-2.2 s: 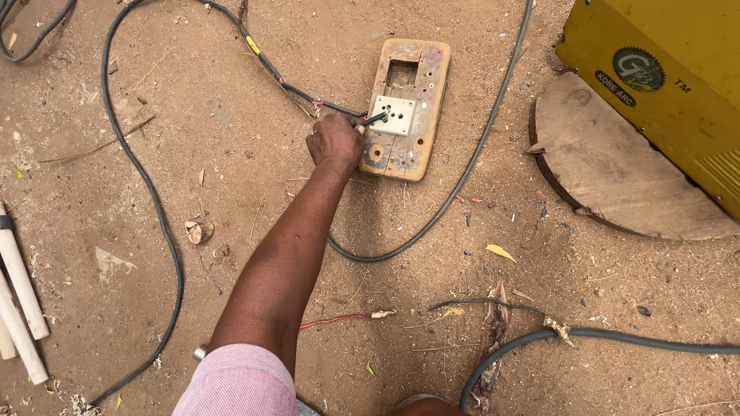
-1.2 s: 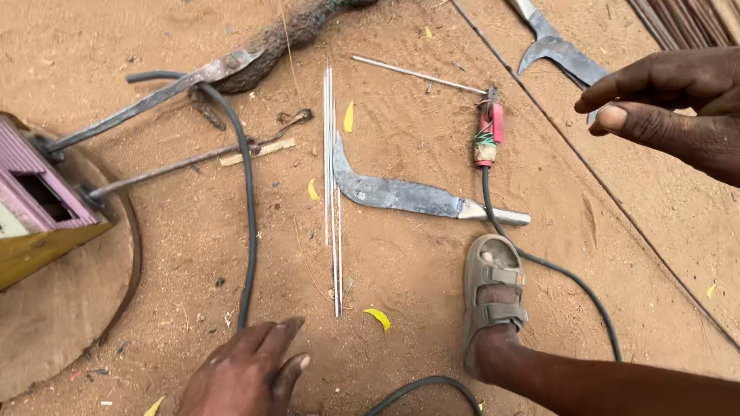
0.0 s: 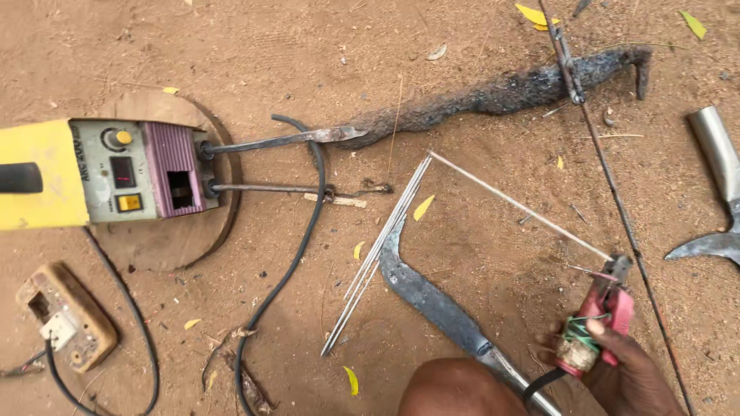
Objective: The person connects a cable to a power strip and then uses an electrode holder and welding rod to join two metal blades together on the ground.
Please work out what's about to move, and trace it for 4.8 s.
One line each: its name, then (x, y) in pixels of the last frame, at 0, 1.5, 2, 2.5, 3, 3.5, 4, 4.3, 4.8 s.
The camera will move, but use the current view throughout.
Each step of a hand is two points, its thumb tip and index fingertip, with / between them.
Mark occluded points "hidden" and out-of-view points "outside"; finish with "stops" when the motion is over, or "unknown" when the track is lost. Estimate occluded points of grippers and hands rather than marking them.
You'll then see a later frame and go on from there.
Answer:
red electrode holder with welding rod: (597, 319) hidden (633, 278) (622, 258) (623, 259) (607, 254) (600, 260) (630, 259) (603, 271)
curved billhook blade with metal handle: (439, 310) (381, 378) outside outside outside (420, 264) (403, 229) (413, 217) (424, 223)
left hand: (240, 404)/(230, 396) (400, 301)/(393, 280) (373, 335)/(360, 345) (432, 331)/(409, 351) (428, 319)/(417, 343) outside/(322, 70) outside/(308, 84) (311, 1)/(344, 68) (343, 17)/(374, 85)

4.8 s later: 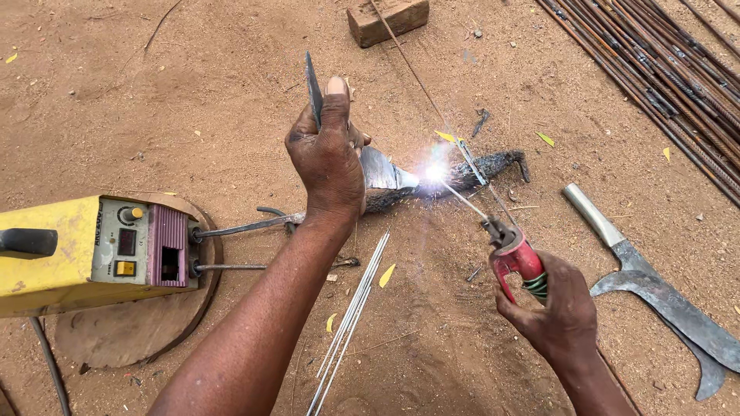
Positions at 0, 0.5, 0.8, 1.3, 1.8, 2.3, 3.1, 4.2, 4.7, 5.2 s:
red electrode holder with welding rod: (517, 260) (566, 259) (608, 288) (601, 291) (585, 289) (576, 292) (594, 283) (617, 279) (619, 279) (594, 278)
curved billhook blade with metal handle: (377, 170) (376, 166) (378, 163) (347, 165) (347, 167) (347, 166) (351, 166) (363, 175) (351, 167) (353, 169)
left hand: (337, 87)/(349, 117) (330, 79)/(340, 110) (310, 81)/(325, 119) (250, 100)/(269, 129) (253, 104)/(270, 131) (255, 103)/(272, 129) (269, 98)/(284, 130) (295, 106)/(306, 137) (268, 104)/(282, 135) (273, 105)/(288, 134)
right hand: (500, 293)/(542, 258) (523, 294)/(586, 256) (551, 322)/(640, 287) (549, 329)/(632, 291) (535, 326)/(623, 287) (528, 328)/(621, 287) (546, 321)/(623, 286) (612, 278)/(630, 276) (565, 322)/(634, 308) (548, 322)/(630, 307)

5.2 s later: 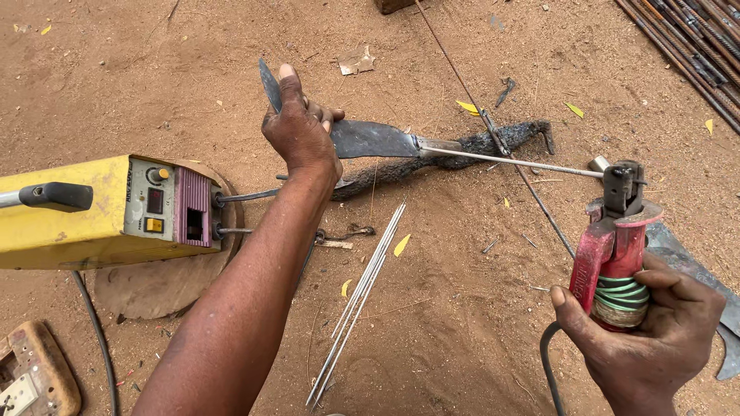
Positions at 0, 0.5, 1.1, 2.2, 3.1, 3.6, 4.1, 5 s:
red electrode holder with welding rod: (614, 248) (606, 251) (602, 253) (597, 257) (704, 257) (722, 277) (714, 282) (673, 244)
curved billhook blade with metal handle: (365, 139) (365, 136) (367, 138) (366, 139) (382, 133) (415, 166) (351, 157) (366, 109)
left hand: (286, 73)/(301, 103) (287, 70)/(301, 101) (286, 71)/(300, 104) (285, 71)/(300, 102) (327, 54)/(334, 96) (418, 116)/(412, 109) (293, 128)/(286, 106) (287, 71)/(316, 69)
right hand: (562, 293)/(651, 279) (554, 299)/(644, 282) (550, 298)/(641, 279) (548, 299)/(635, 281) (633, 292)/(694, 286) (665, 321)/(671, 316) (654, 317)/(665, 320) (610, 281)/(665, 270)

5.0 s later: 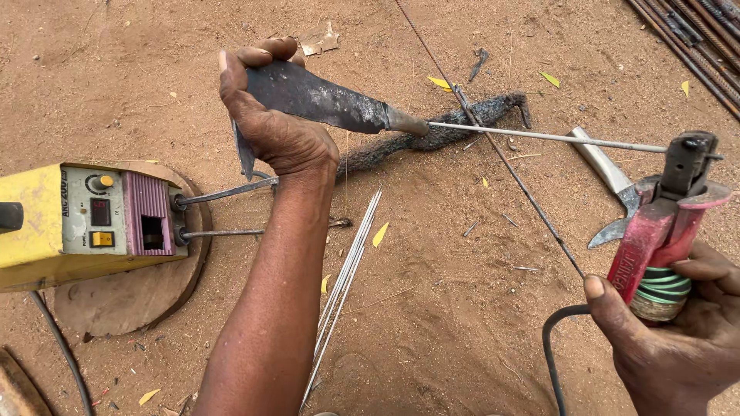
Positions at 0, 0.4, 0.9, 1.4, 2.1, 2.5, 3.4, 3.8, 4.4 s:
red electrode holder with welding rod: (666, 231) (616, 209) (579, 208) (562, 208) (580, 196) (574, 198) (579, 192) (570, 197) (569, 199)
curved billhook blade with metal handle: (324, 101) (338, 120) (337, 124) (335, 128) (335, 127) (329, 125) stops
left hand: (225, 65)/(261, 59) (283, 96)/(282, 82) (284, 104)/(277, 91) (280, 108)/(275, 96) (281, 109)/(275, 95) (276, 107)/(270, 88) (275, 113)/(271, 96) stops
right hand: (600, 274)/(658, 260) (545, 263)/(599, 254) (519, 260)/(576, 245) (507, 260)/(562, 240) (528, 244)/(555, 243) (514, 259)/(547, 257) (516, 249)/(554, 250) (510, 254)/(545, 253) (508, 256)/(544, 255)

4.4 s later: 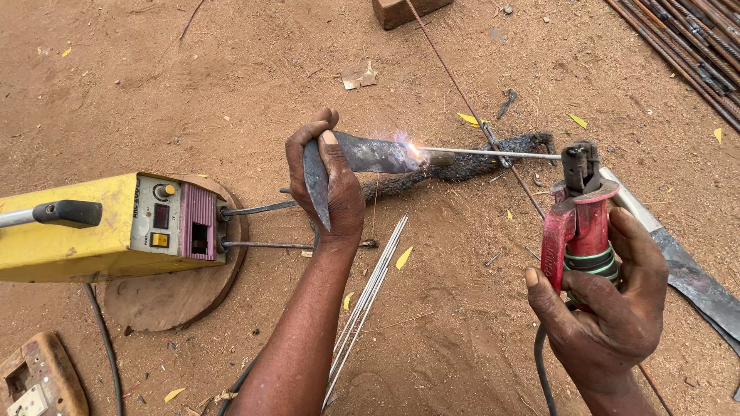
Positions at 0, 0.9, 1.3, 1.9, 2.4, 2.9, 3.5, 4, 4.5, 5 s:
red electrode holder with welding rod: (582, 225) (576, 228) (574, 228) (571, 230) (570, 230) (568, 232) stops
right hand: (525, 275)/(559, 276) (521, 275)/(555, 276) (520, 276)/(552, 277) (518, 276)/(551, 277) (518, 277)/(550, 278) (517, 278)/(548, 280) stops

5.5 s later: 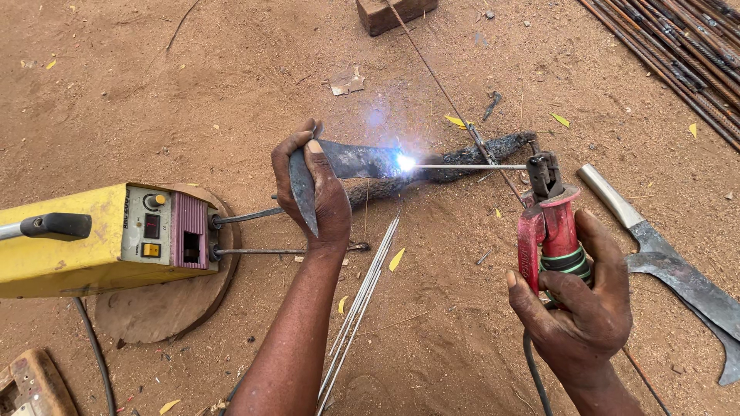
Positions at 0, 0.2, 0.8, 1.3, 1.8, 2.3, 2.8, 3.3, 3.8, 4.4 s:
red electrode holder with welding rod: (552, 231) (551, 229) (572, 231) (617, 230) (694, 257) (665, 298) (669, 297) (680, 268) (588, 234) (544, 223)
curved billhook blade with metal handle: (354, 161) (354, 160) (354, 163) (360, 155) (371, 176) (346, 216) (348, 202) (384, 157) (368, 172) (354, 181)
left hand: (310, 145)/(307, 135) (310, 145)/(307, 135) (312, 144)/(307, 132) (310, 140)/(303, 117) (323, 146)/(328, 133) (261, 199)/(285, 199) (288, 179)/(294, 175) (377, 155)/(342, 137) (360, 183)/(322, 162) (353, 195)/(312, 182)
right hand: (505, 279)/(536, 275) (504, 279)/(535, 275) (524, 278)/(553, 280) (560, 272)/(591, 283) (643, 298)/(658, 311) (635, 314)/(646, 328) (645, 314)/(652, 330) (641, 310)/(653, 319) (540, 279)/(567, 282) (503, 266)/(528, 258)

